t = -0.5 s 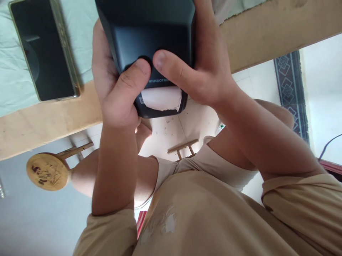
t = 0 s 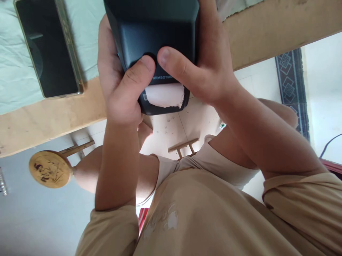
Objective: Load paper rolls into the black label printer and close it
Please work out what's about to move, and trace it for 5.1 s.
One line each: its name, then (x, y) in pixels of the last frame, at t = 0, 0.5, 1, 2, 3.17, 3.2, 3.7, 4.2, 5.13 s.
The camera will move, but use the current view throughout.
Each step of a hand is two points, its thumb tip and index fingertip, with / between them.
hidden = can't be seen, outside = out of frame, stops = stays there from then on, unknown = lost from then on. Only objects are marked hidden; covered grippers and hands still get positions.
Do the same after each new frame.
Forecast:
black label printer: (156, 47) (156, 48) (156, 49) (156, 54) (160, 48) (160, 48) (143, 36) (137, 37) (135, 28)
thin paper roll with wide black core: (165, 95) (165, 95) (165, 95) (165, 94) (165, 93) (166, 94) (156, 89) (146, 85) (158, 57)
left hand: (136, 84)/(136, 12) (137, 84)/(131, 13) (139, 75)/(136, 17) (137, 82)/(142, 20) (88, 23)/outside (62, 26)/outside (89, 16)/(133, 13) (81, 10)/(120, 11) (109, 18)/(138, 27)
right hand: (160, 46)/outside (174, 47)/outside (180, 44)/outside (170, 45)/(164, 5) (189, 39)/outside (186, 37)/outside (163, 48)/outside (151, 76)/outside (170, 70)/(156, 38)

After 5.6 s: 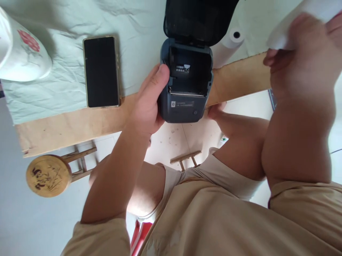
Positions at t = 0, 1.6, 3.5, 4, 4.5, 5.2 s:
black label printer: (187, 71) (188, 73) (183, 84) (191, 70) (193, 69) (190, 81)
thick paper roll with small core: (229, 46) (237, 76) (202, 62) (198, 86) (196, 91) (192, 111)
left hand: (155, 63)/(181, 66) (168, 62)/(188, 65) (169, 64)/(183, 70) (171, 60)/(184, 70) (197, 97)/(180, 51) (188, 81)/(187, 70)

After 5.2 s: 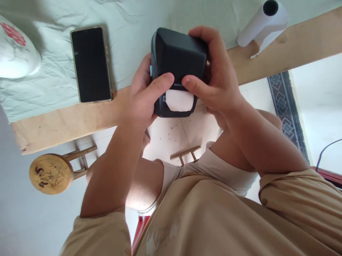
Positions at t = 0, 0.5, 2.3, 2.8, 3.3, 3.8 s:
black label printer: (178, 70) (182, 71) (176, 66) (179, 44) (175, 55) (176, 55)
thick paper roll with small core: (180, 100) (183, 103) (175, 95) (182, 65) (215, 60) (227, 44)
left hand: (175, 70)/(175, 59) (178, 70)/(177, 56) (139, 50)/(161, 59) (158, 54)/(171, 52) (155, 53)/(170, 48) (155, 52)/(168, 52)
right hand: (183, 83)/(185, 39) (191, 85)/(191, 39) (189, 95)/(199, 27) (199, 47)/(195, 50) (214, 81)/(213, 30) (209, 62)/(213, 40)

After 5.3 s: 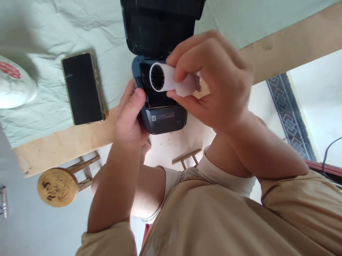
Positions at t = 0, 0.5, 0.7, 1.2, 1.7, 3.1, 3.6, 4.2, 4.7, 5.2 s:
black label printer: (161, 89) (156, 75) (162, 78) (164, 93) (158, 92) (166, 84) (168, 77) (159, 82) (153, 81) (152, 83)
thin paper roll with wide black core: (171, 78) (158, 95) (166, 100) (173, 120) (165, 119) (169, 98) (180, 101) (251, 38) (231, 54) (231, 54)
thick paper roll with small core: hidden (200, 63) (200, 63) (200, 63) (200, 63) (200, 63) (200, 63) (200, 63) (200, 63) (208, 77)
left hand: (139, 85)/(154, 82) (151, 103)/(145, 68) (164, 111)/(146, 66) (169, 111)/(151, 72) (155, 100)/(148, 77) (153, 97)/(158, 80) (147, 92)/(161, 77) (131, 78)/(153, 77) (127, 80)/(145, 77) (126, 82)/(143, 78)
right hand: (174, 87)/(175, 81) (160, 123)/(163, 116) (176, 99)/(165, 93) (180, 93)/(172, 65) (164, 103)/(159, 72) (183, 94)/(174, 89) (189, 111)/(187, 76) (232, 64)/(241, 33) (192, 84)/(190, 42) (207, 78)/(202, 60)

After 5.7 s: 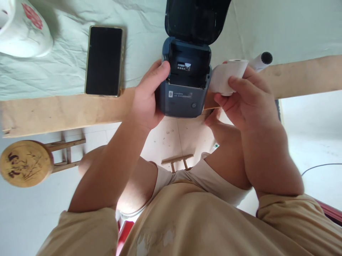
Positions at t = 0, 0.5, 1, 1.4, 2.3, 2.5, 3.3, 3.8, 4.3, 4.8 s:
black label printer: (186, 68) (189, 69) (189, 67) (189, 66) (193, 80) (191, 80) (197, 76) (199, 70) (198, 69) (185, 77)
thick paper roll with small core: (229, 77) (246, 68) (192, 78) (193, 86) (193, 107) (192, 104) (195, 98) (203, 83) (214, 80) (232, 67)
left hand: (166, 59)/(181, 62) (177, 63)/(185, 65) (177, 68)/(185, 67) (186, 88)/(183, 66) (186, 78)/(186, 66) (184, 72)/(187, 67) (169, 58)/(187, 66) (185, 72)/(192, 69) (184, 69)/(189, 69) (165, 66)/(178, 66)
right hand: (227, 81)/(225, 65) (231, 86)/(239, 43) (204, 85)/(199, 80) (210, 106)/(200, 98) (200, 84)/(203, 56) (196, 86)/(201, 54) (210, 89)/(225, 44) (218, 70)/(219, 70) (211, 93)/(210, 67) (212, 81)/(217, 68)

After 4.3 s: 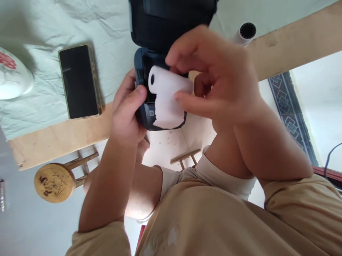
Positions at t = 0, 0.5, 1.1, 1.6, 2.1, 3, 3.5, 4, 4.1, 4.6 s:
black label printer: (161, 71) (151, 83) (154, 80) (157, 78) (158, 73) (159, 81) (156, 74) (161, 86) (160, 86) (158, 90)
thin paper roll with wide black core: (245, 35) (245, 35) (245, 35) (268, 21) (160, 100) (162, 71) (153, 93) (163, 116) (162, 116) (155, 130)
thick paper roll with small core: (169, 87) (198, 59) (189, 70) stops
left hand: (142, 78)/(154, 73) (125, 78)/(139, 74) (135, 75)/(143, 73) (126, 79)/(134, 80) (133, 70)/(145, 73) (138, 81)/(152, 74) (160, 103)/(141, 60) (162, 109)/(140, 62) (163, 109)/(142, 62) (149, 92)/(151, 77)
right hand: (181, 96)/(170, 68) (187, 78)/(187, 62) (232, 47)/outside (263, 39)/outside (180, 96)/(152, 85) (182, 76)/(168, 75) (161, 124)/(168, 112) (194, 71)/(183, 31) (186, 84)/(176, 51) (170, 99)/(165, 75)

